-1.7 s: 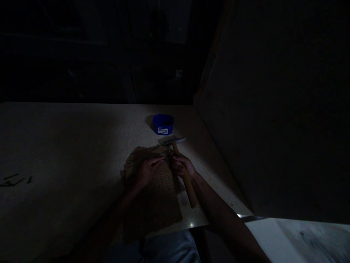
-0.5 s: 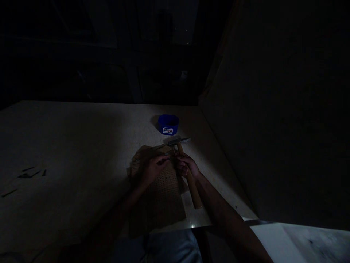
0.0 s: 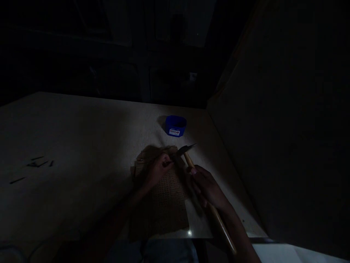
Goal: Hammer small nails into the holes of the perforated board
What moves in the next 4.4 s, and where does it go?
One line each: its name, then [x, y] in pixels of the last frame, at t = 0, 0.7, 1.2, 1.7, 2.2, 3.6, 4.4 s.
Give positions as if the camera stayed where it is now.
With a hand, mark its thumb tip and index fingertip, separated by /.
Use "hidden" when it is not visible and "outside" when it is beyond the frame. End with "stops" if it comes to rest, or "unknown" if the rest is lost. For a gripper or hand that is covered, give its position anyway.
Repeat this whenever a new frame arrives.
hammer with wooden handle: [201, 186] [197, 190] [195, 194] [197, 185] [192, 182] [199, 179] [197, 184]
left hand: [171, 163]/[169, 162] [170, 164]/[169, 163] [170, 164]/[169, 162] [170, 163]/[170, 162] [172, 162]/[174, 159] [46, 171]/[46, 163] [34, 169]/[43, 166]
right hand: [192, 168]/[187, 175] [186, 174]/[182, 181] [182, 173]/[179, 181] [189, 167]/[183, 172] [189, 160]/[183, 164] [196, 167]/[190, 165] [196, 165]/[193, 168]

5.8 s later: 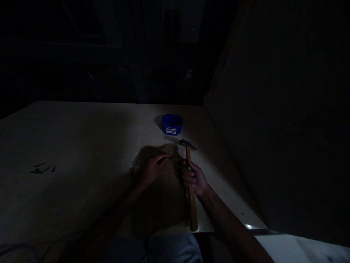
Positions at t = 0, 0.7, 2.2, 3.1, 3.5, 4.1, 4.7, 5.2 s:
right hand: [187, 159]/[185, 164] [184, 161]/[182, 165] [182, 164]/[181, 166] [180, 165]/[179, 166] [181, 164]/[181, 166] [180, 165]/[182, 166] [185, 168]/[181, 171] [177, 169]/[176, 172]

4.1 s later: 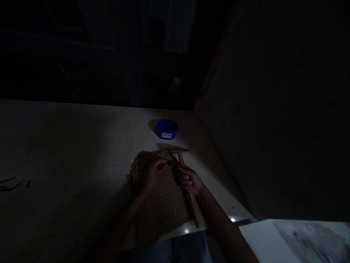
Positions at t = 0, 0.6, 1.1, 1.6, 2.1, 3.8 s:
hammer with wooden handle: [188, 183] [195, 185] [189, 187] [186, 188] [186, 187] [195, 190]
right hand: [180, 168]/[180, 170] [186, 171]/[181, 174] [178, 172]/[175, 176] [176, 176]/[175, 180] [179, 167]/[175, 172] [190, 176]/[189, 173]

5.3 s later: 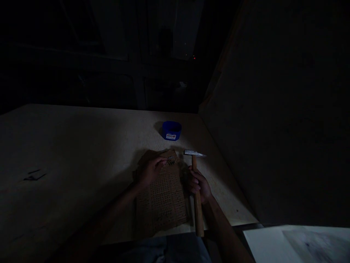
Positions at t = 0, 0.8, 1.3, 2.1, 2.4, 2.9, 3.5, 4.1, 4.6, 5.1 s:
left hand: [164, 161]/[167, 161] [167, 166]/[174, 163] [167, 164]/[170, 159] [167, 165]/[170, 161] [167, 165]/[170, 161] [168, 165]/[171, 162] [168, 165]/[171, 162] [168, 165]/[170, 164] stops
right hand: [191, 172]/[190, 169] [183, 174]/[182, 172] stops

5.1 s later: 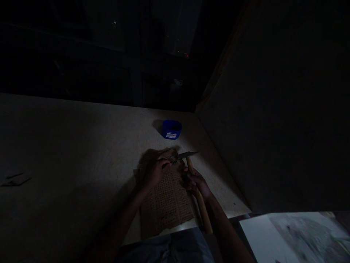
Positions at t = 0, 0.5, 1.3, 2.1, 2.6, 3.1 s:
right hand: [187, 174]/[185, 171] [188, 174]/[185, 171] [189, 172]/[184, 177] [181, 173]/[176, 176] [191, 165]/[185, 171] [191, 161]/[189, 164]

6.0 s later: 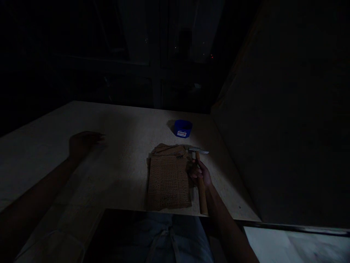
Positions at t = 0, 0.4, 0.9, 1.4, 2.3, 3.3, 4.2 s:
hammer with wooden handle: [200, 178] [201, 178] [200, 178] [199, 177] [199, 177] [200, 178] [193, 178]
small dark nail: hidden [166, 151] [176, 155] [176, 155] [177, 156] [177, 157] hidden
right hand: [196, 159]/[195, 162] [196, 159]/[194, 161] [195, 159]/[193, 161] [195, 158]/[193, 161] [195, 159]/[192, 161] [194, 161]/[190, 166] [188, 163]/[184, 169]

